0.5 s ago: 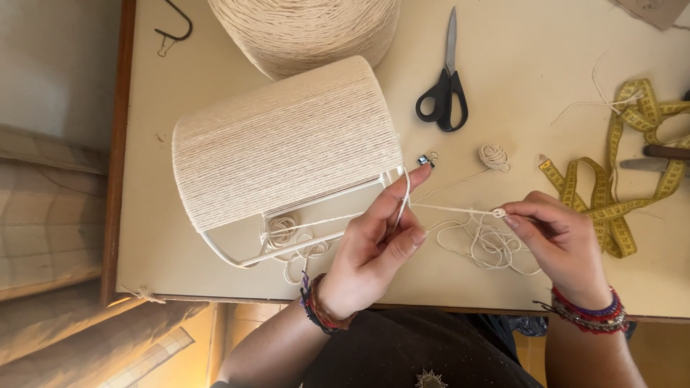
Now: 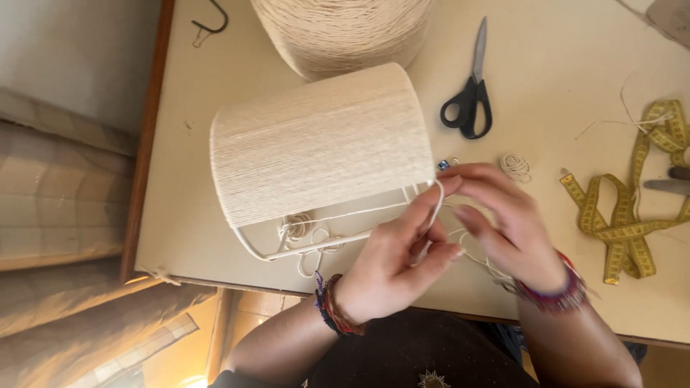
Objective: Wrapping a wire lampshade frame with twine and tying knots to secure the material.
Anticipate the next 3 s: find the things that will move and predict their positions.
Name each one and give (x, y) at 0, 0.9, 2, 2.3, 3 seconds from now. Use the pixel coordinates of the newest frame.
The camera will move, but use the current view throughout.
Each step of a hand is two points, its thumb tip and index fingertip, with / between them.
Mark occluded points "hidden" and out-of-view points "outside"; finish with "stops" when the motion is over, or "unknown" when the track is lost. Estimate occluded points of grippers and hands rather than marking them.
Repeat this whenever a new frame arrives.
twine-wrapped wire lampshade frame: (321, 156) (344, 151) (335, 132) (335, 138) (333, 146)
loose length of cream twine: (415, 205) (292, 257) (298, 229) (295, 225) (313, 229)
left hand: (454, 249)/(451, 181) (231, 228)/(234, 224) (280, 173)/(308, 174) (254, 196)/(280, 186) (269, 249)/(263, 242)
right hand: (460, 210)/(443, 187) (449, 187)/(436, 201) (417, 157)/(395, 157) (442, 166)/(413, 175) (476, 169)/(463, 164)

